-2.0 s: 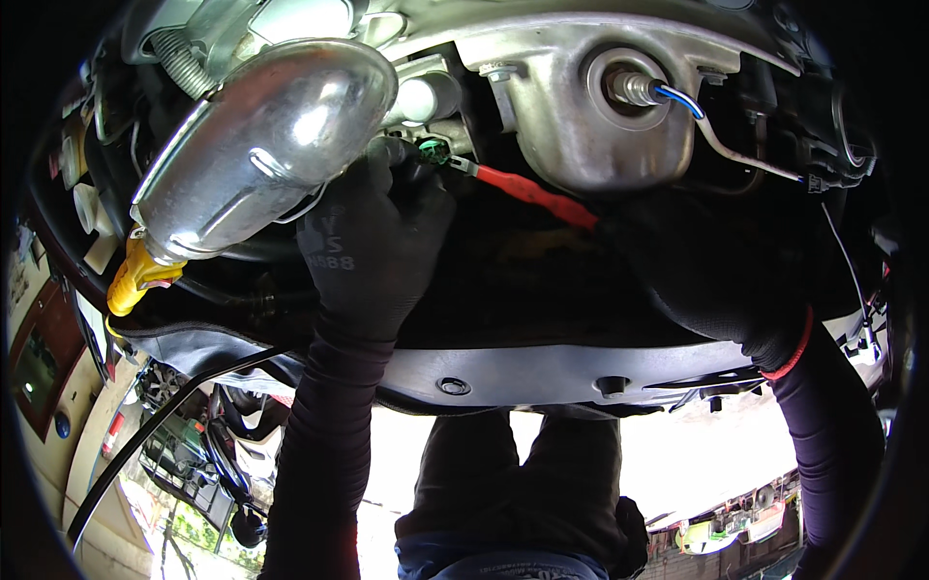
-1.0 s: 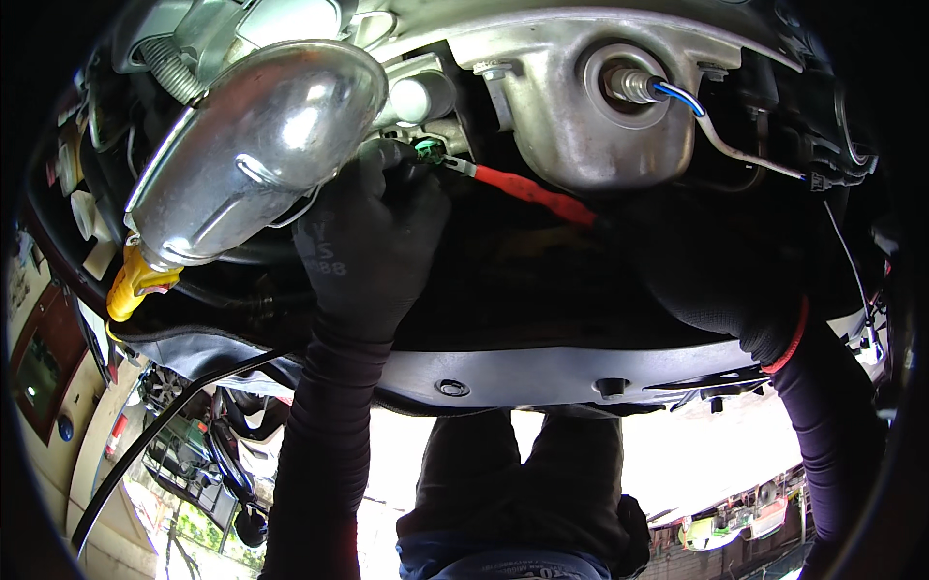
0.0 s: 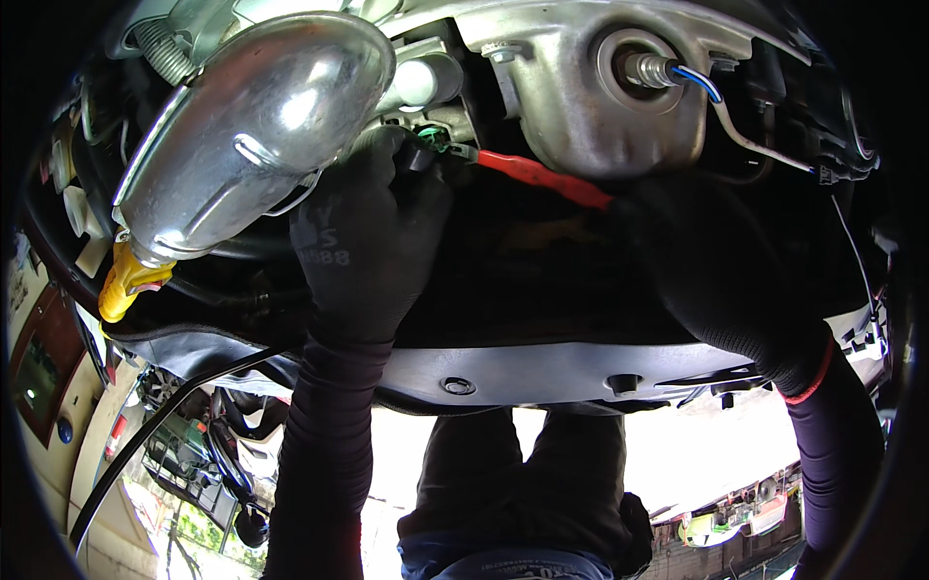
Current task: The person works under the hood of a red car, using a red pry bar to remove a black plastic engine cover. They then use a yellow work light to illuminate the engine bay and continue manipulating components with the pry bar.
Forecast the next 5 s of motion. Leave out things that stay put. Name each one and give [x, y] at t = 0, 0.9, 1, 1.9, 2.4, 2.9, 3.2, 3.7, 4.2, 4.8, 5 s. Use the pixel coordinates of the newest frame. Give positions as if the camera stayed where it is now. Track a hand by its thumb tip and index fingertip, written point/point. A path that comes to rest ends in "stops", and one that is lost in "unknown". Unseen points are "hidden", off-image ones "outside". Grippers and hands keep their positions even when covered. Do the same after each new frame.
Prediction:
red-handled pry tool: [539, 174] [537, 175] [537, 178] [536, 171] [536, 165] [530, 153] [530, 149] [539, 166] [536, 161] [530, 162] [530, 157]
left hand: [440, 176]/[403, 144] [437, 171]/[392, 139] [433, 169]/[391, 137] [423, 175]/[386, 139] [426, 169]/[394, 130] [420, 155]/[391, 128] [421, 150]/[387, 124] [428, 156]/[390, 129] [429, 155]/[398, 133] [434, 150]/[396, 122] [431, 148]/[403, 135]
right hand: [650, 239]/[623, 205] [636, 231]/[630, 213] [646, 234]/[629, 209] [654, 259]/[622, 212] [669, 256]/[616, 203] [661, 215]/[607, 176] [646, 203]/[598, 169] [653, 220]/[609, 186] [646, 235]/[619, 190] [639, 225]/[612, 191] [639, 223]/[610, 185]

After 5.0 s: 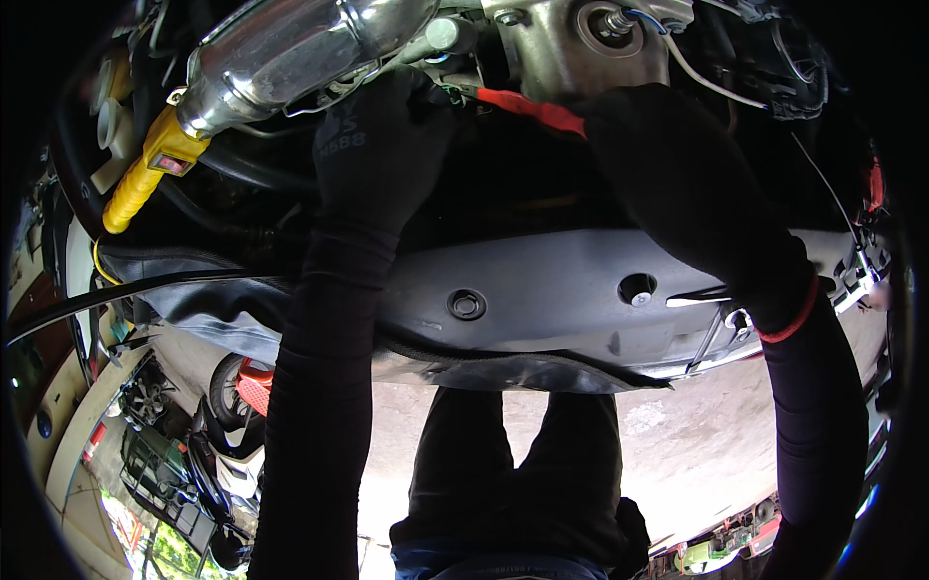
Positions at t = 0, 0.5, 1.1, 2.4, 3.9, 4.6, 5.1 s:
left hand: [443, 106]/[420, 96] [446, 109]/[417, 88] [450, 110]/[415, 85] [447, 109]/[411, 89] [427, 152]/[415, 116] stops
right hand: [626, 161]/[597, 127] [619, 162]/[607, 130] [609, 135]/[605, 121] [614, 129]/[618, 120] [616, 146]/[637, 150] [602, 157]/[630, 154] [607, 141]/[633, 151]

